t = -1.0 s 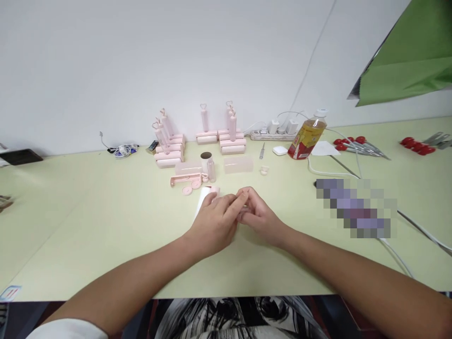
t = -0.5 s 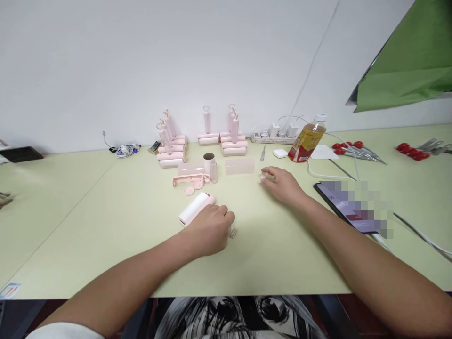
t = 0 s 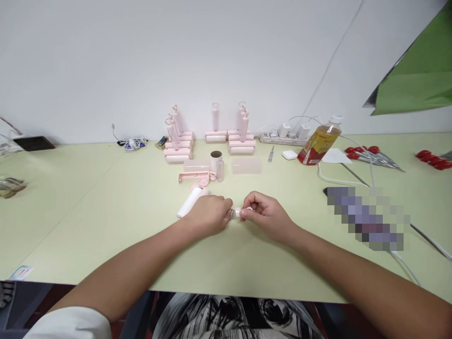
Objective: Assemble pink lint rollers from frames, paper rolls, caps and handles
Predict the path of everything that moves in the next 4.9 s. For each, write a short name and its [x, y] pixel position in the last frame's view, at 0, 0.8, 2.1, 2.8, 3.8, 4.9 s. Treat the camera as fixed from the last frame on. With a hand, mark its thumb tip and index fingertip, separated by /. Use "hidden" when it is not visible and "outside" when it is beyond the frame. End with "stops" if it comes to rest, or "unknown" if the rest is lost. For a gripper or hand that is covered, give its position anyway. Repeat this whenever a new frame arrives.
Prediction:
pink lint roller with handle: [191, 202] [189, 206] [288, 164] [262, 184] [272, 177] [214, 141]
pink hanging loop cap: [242, 213] [240, 219] [293, 219] [292, 240] [298, 231] [214, 108]
translucent roller cover: [246, 166] [246, 166] [245, 162] [258, 163] [273, 171] [214, 145]
left hand: [226, 214]/[223, 216] [227, 218]/[224, 221] [254, 173]/[257, 162] [262, 168]/[270, 155] [280, 214]/[289, 219] [213, 119]/[213, 117]
right hand: [239, 213]/[245, 211] [233, 221]/[245, 237] [270, 183]/[277, 184] [255, 205]/[266, 211] unknown

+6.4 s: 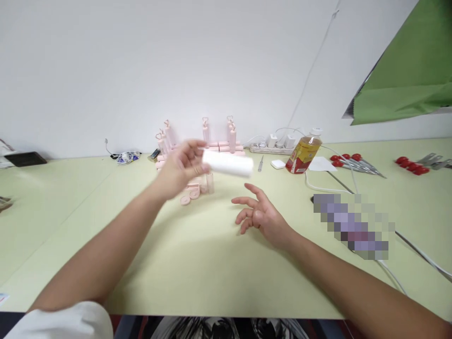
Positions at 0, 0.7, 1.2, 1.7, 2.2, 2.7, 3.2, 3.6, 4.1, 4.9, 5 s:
white paper roll: [227, 164] [248, 197] [247, 204] [247, 208] [244, 208] [239, 208] [237, 211] [237, 211] [246, 197] [247, 203] [251, 207]
round pink end cap: [194, 194] [207, 205] [220, 216] [222, 216] [218, 211] [211, 207] [215, 212] [215, 212] [226, 192] hidden hidden
round pink end cap: [185, 201] hidden hidden hidden hidden hidden hidden hidden [205, 214] [211, 210] [208, 206]
left hand: [211, 166]/[207, 147] [213, 233]/[214, 218] [224, 223]/[222, 213] [228, 224]/[231, 216] [227, 224]/[229, 205] [220, 220]/[217, 201] [223, 226]/[220, 205] [223, 226]/[220, 203] [219, 217]/[203, 182] [214, 213]/[215, 202] [214, 208]/[215, 199]
right hand: [247, 211]/[242, 190] [252, 199]/[256, 194] [250, 201]/[255, 196] [249, 212]/[255, 199] [247, 213]/[255, 201] [244, 208]/[247, 205] [241, 212]/[246, 207] [242, 211]/[245, 207] [253, 196]/[252, 197] [249, 202]/[252, 197] [250, 201]/[252, 197]

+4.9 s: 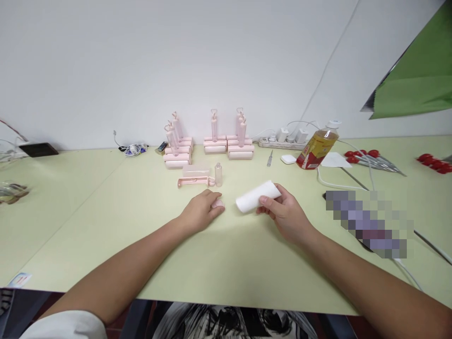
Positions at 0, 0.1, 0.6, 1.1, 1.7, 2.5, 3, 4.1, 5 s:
white paper roll: [258, 197] [262, 201] [251, 215] [248, 217] [247, 218] [253, 219] [253, 214] [245, 211] [241, 216]
round pink end cap: [219, 202] [217, 199] [220, 202] [232, 208] [234, 209] [241, 203] hidden hidden hidden
pink roller frame: [194, 181] [194, 181] [194, 181] [194, 181] [194, 181] [194, 181] [194, 181] [216, 217] [228, 224]
left hand: [222, 206]/[223, 196] [223, 201]/[223, 192] [225, 197]/[217, 202] [232, 214]/[231, 205] [233, 217]/[235, 205] [243, 241]/[246, 203] [203, 188]/[204, 180] [221, 199]/[222, 190] [230, 196]/[232, 198]
right hand: [259, 195]/[262, 191] [261, 195]/[261, 191] [245, 216]/[241, 207] [239, 225]/[234, 213] [239, 226]/[236, 220] [244, 215]/[240, 211] [247, 212]/[247, 189] [245, 206]/[247, 197] [237, 223]/[240, 197]

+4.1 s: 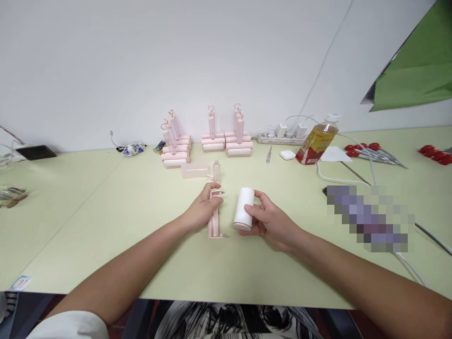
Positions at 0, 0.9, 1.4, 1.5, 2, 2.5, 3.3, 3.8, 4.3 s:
white paper roll: [244, 208] [240, 214] [247, 222] [248, 223] [250, 231] [249, 227] stops
pink roller frame: [215, 216] [227, 222] [243, 235] [244, 237] [248, 247] [246, 245] [243, 232] stops
left hand: [220, 197]/[221, 188] [229, 193]/[231, 196] [230, 217]/[238, 210] [229, 218]/[237, 213] [232, 233]/[228, 225] [235, 235]/[227, 233] [237, 212]/[229, 212] stops
right hand: [244, 204]/[246, 194] [236, 221]/[239, 195] [250, 230]/[235, 200] [252, 232]/[234, 204] [262, 247]/[233, 225] [250, 240]/[229, 221] [255, 233]/[230, 208] [245, 233]/[229, 218] [256, 236]/[229, 215]

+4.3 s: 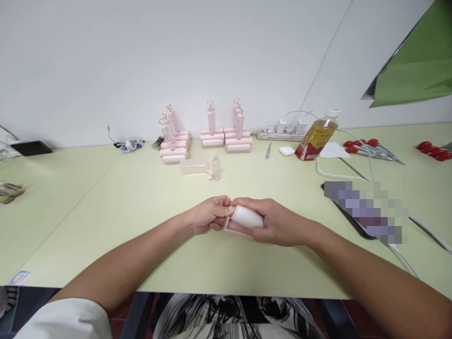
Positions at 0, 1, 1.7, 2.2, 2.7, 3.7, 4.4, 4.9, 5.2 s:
white paper roll: [249, 218] [249, 222] [252, 214] [252, 212] [255, 214] [258, 221] [263, 224] [256, 213] [258, 197]
pink roller frame: [241, 229] [242, 232] [246, 224] [245, 227] [250, 227] [255, 237] [256, 238] [248, 221] [251, 204]
left hand: [240, 209]/[228, 210] [240, 215]/[227, 211] [239, 221]/[235, 201] [241, 230]/[240, 194] [235, 211]/[237, 199] [235, 216]/[236, 212] [247, 247]/[248, 210] [235, 215]/[236, 193] [206, 182]/[205, 169]
right hand: [255, 231]/[228, 210] [258, 235]/[227, 213] [251, 224]/[230, 202] [246, 222]/[231, 204] [250, 213]/[237, 203] [255, 222]/[245, 219] [260, 228]/[247, 227] [250, 213]/[241, 207] [253, 194]/[252, 180]

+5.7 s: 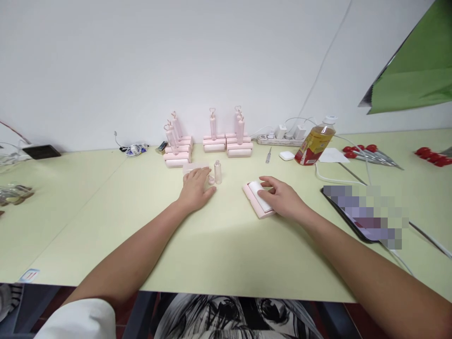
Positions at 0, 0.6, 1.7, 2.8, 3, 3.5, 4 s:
translucent pink handle: [218, 172] [224, 175] [243, 211] [246, 220] [247, 220] [241, 207] [236, 205]
pink hanging loop cap: [211, 180] hidden [227, 205] [227, 217] [229, 218] [218, 207] hidden
left hand: [213, 188]/[211, 172] [227, 186]/[222, 187] [233, 203]/[222, 202] [240, 217]/[225, 227] [240, 218]/[224, 227] [232, 215]/[227, 216] [235, 212]/[233, 206]
right hand: [259, 191]/[259, 179] [262, 190]/[259, 176] [247, 221]/[242, 213] [246, 226]/[242, 218] [246, 227]/[243, 221] [253, 207]/[249, 200] [256, 194]/[256, 180]

